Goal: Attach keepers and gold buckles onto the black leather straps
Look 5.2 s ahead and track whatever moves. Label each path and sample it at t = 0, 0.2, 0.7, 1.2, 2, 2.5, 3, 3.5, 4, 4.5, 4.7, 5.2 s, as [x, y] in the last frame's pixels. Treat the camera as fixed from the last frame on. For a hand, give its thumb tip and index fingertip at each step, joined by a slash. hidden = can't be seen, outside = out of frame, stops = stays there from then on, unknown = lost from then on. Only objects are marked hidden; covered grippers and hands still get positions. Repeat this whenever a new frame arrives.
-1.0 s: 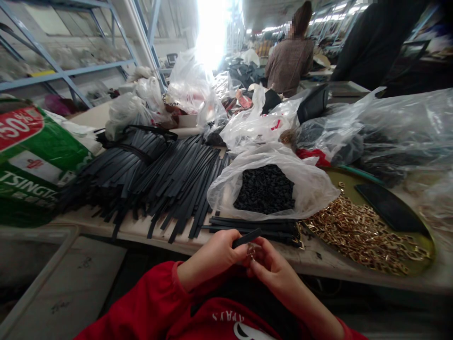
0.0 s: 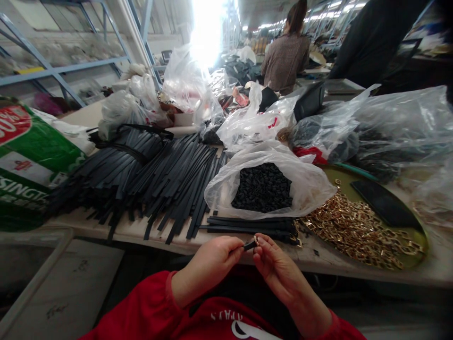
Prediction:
black leather strap: [248, 246] [243, 247] [252, 247] [257, 252] [256, 235] [247, 216] [250, 222] [249, 229] [247, 232] [248, 235] stops
gold buckle: [256, 241] [251, 244] [249, 248] [251, 256] hidden hidden hidden hidden hidden hidden hidden hidden
small black keeper loop: hidden hidden hidden hidden hidden [265, 202] [254, 221] [253, 227] [251, 230] [254, 232] [253, 232] [253, 236]
left hand: [244, 249]/[242, 262] [248, 251]/[252, 252] [252, 252]/[248, 255] [252, 263]/[250, 265] [249, 240]/[251, 242] [244, 218]/[244, 221] [246, 225]/[244, 231] [246, 233]/[243, 237] [241, 233]/[240, 238] [246, 239]/[248, 242] stops
right hand: [258, 242]/[259, 237] [255, 244]/[257, 246] [257, 243]/[253, 254] [253, 254]/[254, 260] [262, 221]/[262, 226] [262, 202]/[265, 204] [257, 223]/[258, 216] [256, 229]/[255, 222] [256, 230]/[252, 225] [255, 234]/[256, 228] [256, 233]/[255, 228] [254, 237]/[258, 233]

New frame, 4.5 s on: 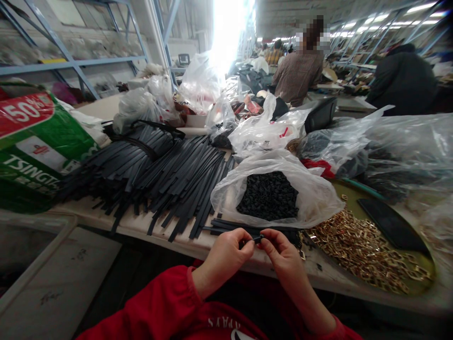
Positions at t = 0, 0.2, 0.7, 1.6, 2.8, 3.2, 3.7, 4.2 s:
black leather strap: [253, 240] [254, 240] [254, 243] [256, 244] [259, 252] [263, 250] [255, 255] [256, 252]
gold buckle: hidden hidden hidden hidden [255, 251] [258, 250] [255, 251] [272, 250]
small black keeper loop: [259, 238] [258, 238] [259, 242] [259, 243] [264, 251] [261, 255] [257, 259] [259, 253]
left hand: [252, 244]/[253, 248] [252, 244]/[253, 249] [251, 246]/[251, 251] [252, 245]/[254, 251] [257, 256]/[262, 248] [257, 255]/[257, 246] [255, 254]/[250, 249] [258, 259]/[257, 254]
right hand: [261, 240]/[261, 235] [262, 239]/[261, 234] [260, 243]/[263, 239] [260, 247]/[258, 240] [272, 248]/[269, 250] [265, 250]/[264, 255] [257, 255]/[255, 254] [261, 244]/[270, 249]

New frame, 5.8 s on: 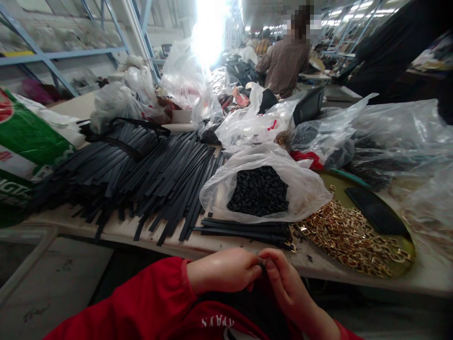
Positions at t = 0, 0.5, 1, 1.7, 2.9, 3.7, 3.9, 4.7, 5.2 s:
black leather strap: [260, 263] [265, 230] [228, 231] stops
black leather strap: hidden hidden [189, 227] [242, 250] [241, 226] [243, 241] [243, 240] [239, 265] [235, 262]
small black keeper loop: hidden hidden hidden hidden [257, 208] [259, 225] [263, 224] [258, 227] [262, 222]
left hand: [259, 270]/[252, 289] [259, 238]/[251, 235] [194, 203]/[191, 201] [217, 278]/[222, 274] [241, 229]/[247, 231] [244, 246]/[250, 245] [243, 245]/[249, 243] [246, 250]/[257, 249] [240, 244]/[252, 249]
right hand: [270, 263]/[261, 256] [278, 231]/[277, 229] [253, 238]/[250, 225] [260, 222]/[264, 230] [258, 206]/[263, 211] [260, 227]/[262, 228] [264, 223]/[267, 225] [257, 227]/[264, 233] [261, 221]/[266, 226]

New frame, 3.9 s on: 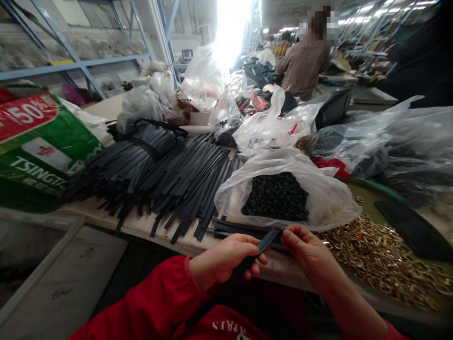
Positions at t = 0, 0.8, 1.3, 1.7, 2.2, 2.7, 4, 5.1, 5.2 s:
black leather strap: [260, 247] [255, 274] [251, 269] [252, 263] [267, 239] [271, 246] [282, 258] [269, 247] [274, 246]
small black keeper loop: [282, 232] [276, 235] [281, 231] [277, 234] [275, 238] [273, 246] hidden hidden hidden
gold buckle: hidden hidden hidden hidden hidden hidden [354, 231] [272, 247] [270, 248]
left hand: [262, 253]/[268, 252] [265, 259]/[276, 259] [257, 251]/[270, 259] [261, 247]/[270, 254] [265, 241]/[262, 250] [270, 253]/[268, 265] [281, 265]/[279, 266] [270, 252]/[268, 260] [269, 253]/[268, 259]
right hand: [283, 232]/[286, 234] [276, 235]/[282, 242] [280, 229]/[285, 235] [275, 231]/[282, 239] [278, 239]/[279, 237] [275, 250]/[275, 248] [353, 235]/[350, 237] [277, 248]/[276, 246] [274, 251]/[273, 253]

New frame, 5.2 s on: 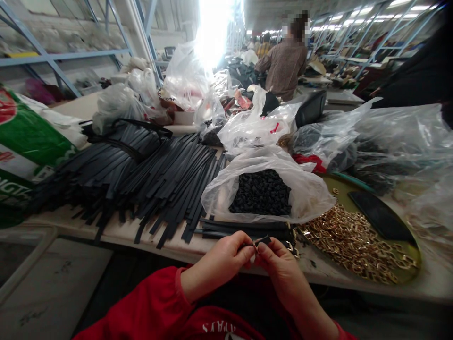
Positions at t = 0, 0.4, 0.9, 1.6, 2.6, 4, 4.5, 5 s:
black leather strap: [259, 242] [256, 246] [260, 251] [255, 248] [244, 231] [246, 239] [247, 245] [248, 247]
gold buckle: [256, 245] [260, 244] [253, 254] hidden hidden hidden hidden [239, 251]
small black keeper loop: hidden hidden hidden hidden [250, 238] [251, 246] [252, 253] [253, 255]
left hand: [254, 250]/[254, 255] [247, 254]/[251, 258] [255, 258]/[250, 263] [253, 249]/[257, 245] [245, 240]/[246, 240] [245, 246]/[246, 249] [247, 253]/[246, 253] [248, 256]/[247, 257]
right hand: [259, 246]/[258, 248] [262, 244]/[264, 247] [263, 250]/[256, 258] [264, 237]/[262, 248] [248, 241]/[255, 243] [251, 245]/[248, 244] [249, 257]/[245, 248] [251, 253]/[249, 256]

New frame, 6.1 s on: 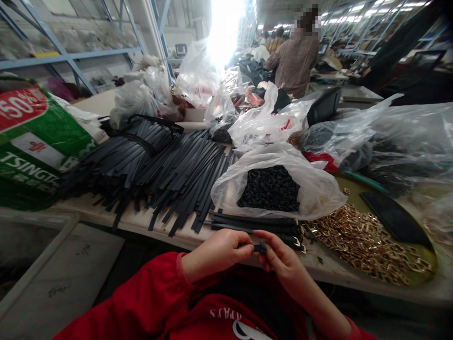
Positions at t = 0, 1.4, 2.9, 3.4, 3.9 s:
black leather strap: [258, 248] [261, 249] [262, 269] [265, 279] [270, 266]
gold buckle: hidden [257, 245] [263, 263] hidden hidden
small black keeper loop: [263, 248] [266, 252] [264, 271] [266, 279] hidden
left hand: [252, 248]/[251, 260] [255, 245]/[252, 243] [266, 270]/[268, 269] [264, 281]/[259, 298] [273, 280]/[267, 295]
right hand: [262, 244]/[254, 237] [266, 244]/[258, 243] [268, 268]/[267, 274] [271, 276]/[263, 266] [274, 272]/[266, 265]

